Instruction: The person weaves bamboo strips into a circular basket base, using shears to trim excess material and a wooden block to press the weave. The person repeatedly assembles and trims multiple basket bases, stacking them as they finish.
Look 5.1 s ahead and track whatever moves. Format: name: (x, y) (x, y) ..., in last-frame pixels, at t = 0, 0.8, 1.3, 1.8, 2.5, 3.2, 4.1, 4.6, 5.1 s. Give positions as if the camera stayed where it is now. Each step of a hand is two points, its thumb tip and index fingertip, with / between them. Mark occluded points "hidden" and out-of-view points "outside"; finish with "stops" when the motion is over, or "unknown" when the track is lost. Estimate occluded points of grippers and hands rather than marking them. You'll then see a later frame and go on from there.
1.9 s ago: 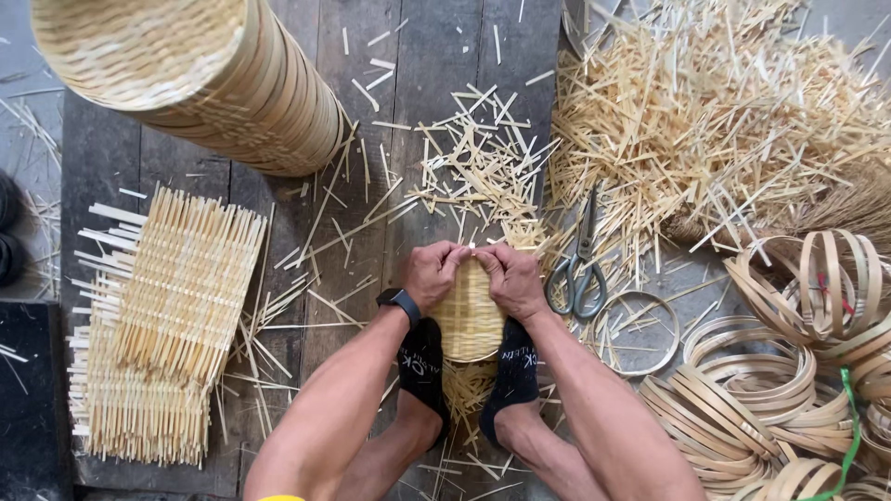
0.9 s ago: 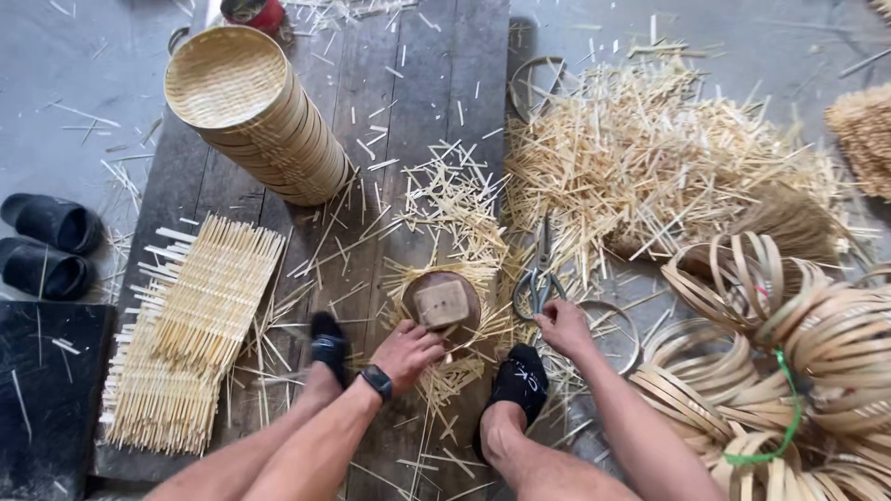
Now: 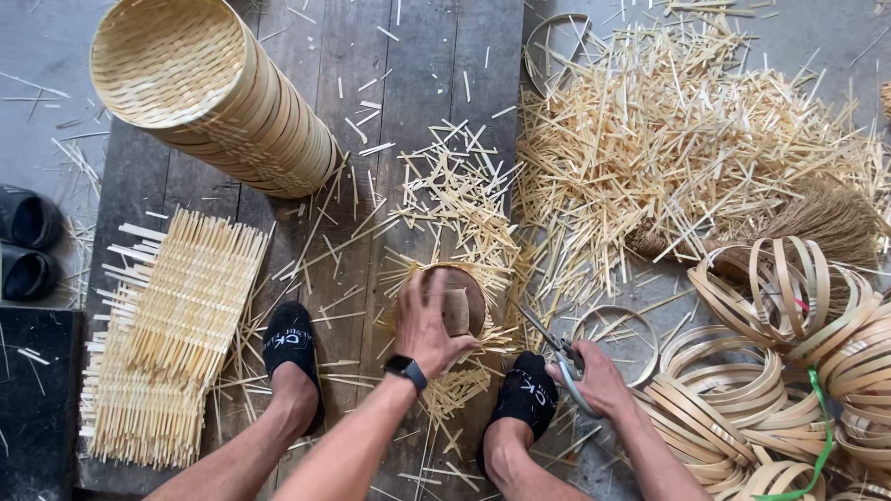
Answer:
round woven bamboo basket base: (445, 305) (460, 311) (457, 316) (459, 315) (453, 322) (448, 318) (451, 324) stops
round wooden press with block handle: (448, 305) (461, 311) (461, 317) (460, 316) (454, 321) (449, 318) (454, 324) stops
metal shears: (561, 354) (534, 311) (534, 299) (528, 299) (528, 304) (518, 312) (517, 310) (520, 311) (513, 308)
left hand: (473, 344)/(439, 268) (473, 343)/(468, 291) (458, 357)/(475, 306) (472, 348)/(455, 283) (462, 350)/(468, 292) (475, 336)/(449, 287) (479, 351)/(469, 295) (460, 358)/(482, 313) (450, 364)/(486, 338)
right hand: (546, 368)/(573, 358) (556, 316)/(565, 314) (565, 303)/(570, 306) (561, 304)/(565, 303) (543, 319)/(563, 309) (530, 316)/(547, 307) (542, 309)/(552, 311) (538, 328)/(545, 314) (536, 326)/(546, 316)

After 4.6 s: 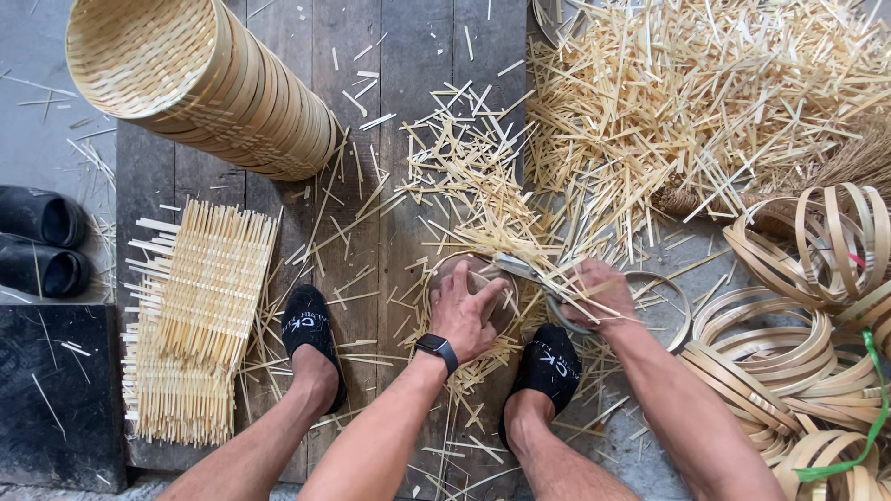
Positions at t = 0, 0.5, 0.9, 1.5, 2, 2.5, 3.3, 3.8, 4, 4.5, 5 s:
round woven bamboo basket base: (471, 298) (473, 300) (474, 303) (484, 311) (486, 312) (484, 311) (481, 293) (489, 295) (450, 284) (448, 282) (378, 121)
round wooden press with block handle: (473, 296) (476, 300) (476, 300) (486, 315) (487, 316) (485, 311) (485, 291) (507, 306) (524, 312) (524, 344) (526, 348)
metal shears: (543, 278) (536, 275) (599, 235) stops
left hand: (483, 329)/(503, 283) (473, 336)/(509, 307) (492, 336)/(496, 282) (484, 272)/(478, 264) (469, 260)/(465, 249) (447, 296)/(437, 291) (462, 315)/(463, 312) (487, 286)/(486, 275) (412, 254)/(425, 278) (409, 315)/(403, 288) (330, 211)/(346, 192)
right hand: (564, 294)/(572, 279) (563, 292)/(573, 281) (580, 268)/(620, 268) (520, 296)/(524, 292) (520, 302)/(525, 300) (521, 313)/(522, 313) (520, 308)/(518, 309) (496, 317)/(518, 291) (538, 323)/(536, 290) (544, 352)/(536, 320) (548, 350)/(542, 324)

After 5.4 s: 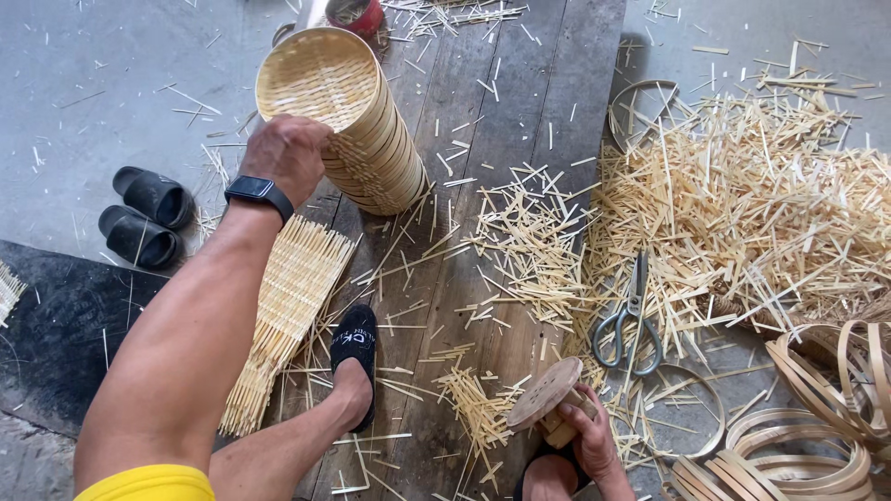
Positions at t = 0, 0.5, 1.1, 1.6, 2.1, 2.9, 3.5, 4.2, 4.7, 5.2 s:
round wooden press with block handle: (548, 398) (538, 387) (502, 347) (502, 344) (502, 344) hidden hidden hidden hidden hidden
rectangular woven bamboo mat: (295, 285) (295, 285) (295, 285) (299, 289) (371, 263) (503, 337) (504, 331) (545, 349) (514, 355) (514, 355)
thin bamboo hoop: (678, 412) (678, 412) (678, 412) (678, 412) (678, 412) (678, 412) (678, 412) (718, 415) (699, 417) outside
left hand: (311, 140)/(329, 139) (440, 248)/(429, 216) (401, 295)/(387, 273) (303, 315)/(297, 296) (314, 285)/(323, 292) (461, 321)/(455, 309) (462, 320)/(428, 290) (510, 324)/(484, 282) (619, 362)/(645, 350) (600, 429)/(628, 425)
right hand: (570, 407)/(564, 385) (565, 399)/(554, 368) (559, 373)/(551, 367) (571, 390)/(563, 387) (580, 372)/(558, 370) (554, 348)/(560, 340) (647, 401)/(663, 393) (665, 424)/(676, 420) (660, 451)/(661, 440) (667, 461)/(690, 455)

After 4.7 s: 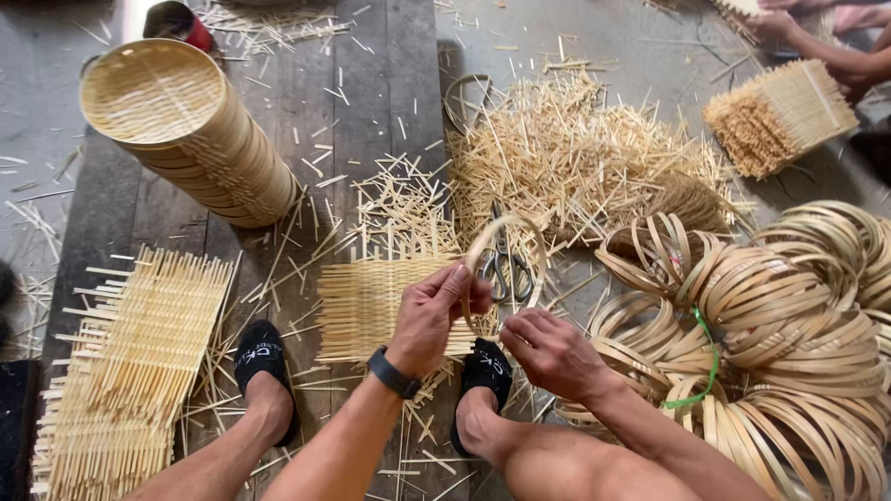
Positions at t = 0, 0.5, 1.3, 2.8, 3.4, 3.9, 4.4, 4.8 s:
thin bamboo hoop: (505, 271) (480, 306) (452, 356) (426, 321) (419, 286) (420, 317) (419, 325) (425, 345)
left hand: (461, 278)/(478, 267) (454, 319)/(475, 313) (429, 292)/(420, 323) (367, 264)/(379, 289) (345, 278)/(372, 284) (392, 337)/(399, 323) (394, 316)/(405, 309) (409, 308)/(403, 334)
right hand: (512, 343)/(509, 333) (494, 307)/(499, 285) (455, 282)/(490, 310) (471, 265)/(463, 284) (495, 246)/(475, 262) (479, 311)/(471, 309) (459, 306)/(447, 307) (448, 302)/(473, 323)

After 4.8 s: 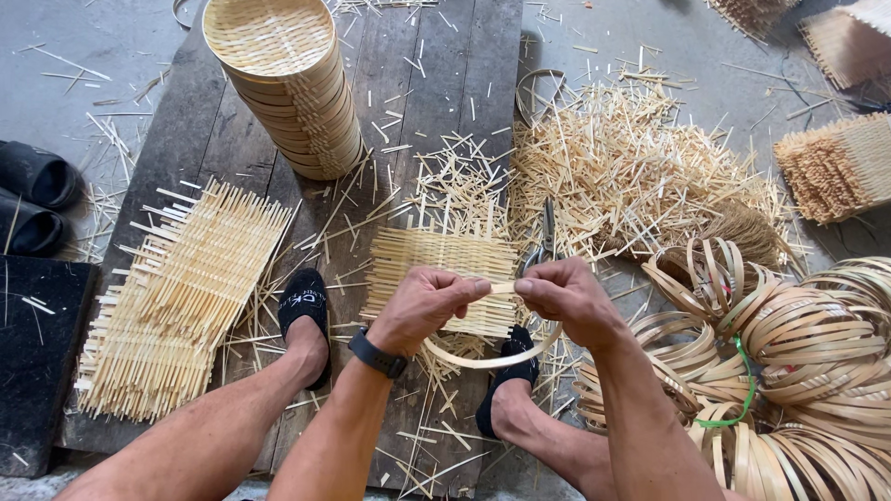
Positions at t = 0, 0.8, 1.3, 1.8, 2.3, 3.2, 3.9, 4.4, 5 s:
thin bamboo hoop: (493, 324) (485, 294) (493, 329) (496, 368) (493, 345) (482, 312) (446, 290) (437, 295) (432, 292)
left hand: (481, 287)/(466, 313) (417, 243)/(431, 266) (464, 272)/(481, 273) (459, 247)/(455, 311) (459, 257)/(477, 294) (427, 251)/(430, 282) (405, 270)/(400, 271) (394, 281)/(392, 278) (392, 280)/(385, 278)
right hand: (520, 288)/(536, 314) (545, 238)/(526, 254) (486, 288)/(489, 257) (471, 313)/(468, 297) (487, 283)/(491, 273) (537, 247)/(541, 283) (487, 287)/(490, 286) (475, 296)/(479, 290) (472, 289)/(475, 284)

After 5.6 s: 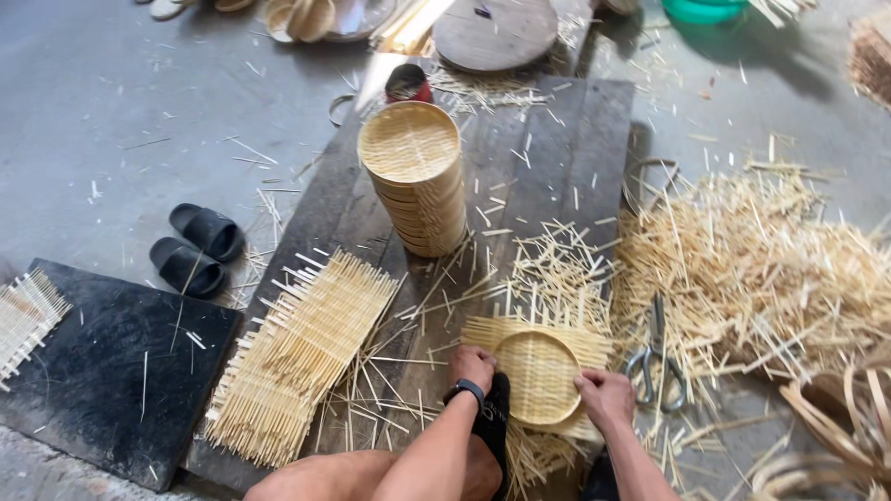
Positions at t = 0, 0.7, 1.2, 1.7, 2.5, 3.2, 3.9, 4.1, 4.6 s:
rectangular woven bamboo mat: (536, 376) (539, 372) (549, 359) (536, 360) (533, 374) (535, 374) (541, 380) (543, 378) (550, 396)
thin bamboo hoop: (536, 377) (539, 379) (546, 369) hidden hidden hidden hidden (542, 379) (548, 394)
left hand: (493, 359)/(491, 359) (496, 365)/(490, 366) (541, 331)/(541, 331) (534, 321)/(533, 327) (537, 323)/(526, 329) (532, 326)/(521, 327) (509, 341)/(496, 342) (543, 355)/(534, 329) (517, 436)/(535, 430)
right hand: (579, 378)/(586, 371) (579, 379)/(582, 379) (517, 379)/(521, 355) (544, 343)/(543, 325) (544, 330)/(539, 323) (543, 321)/(543, 333) (534, 318)/(534, 321) (650, 315)/(649, 318) (652, 423)/(653, 423)

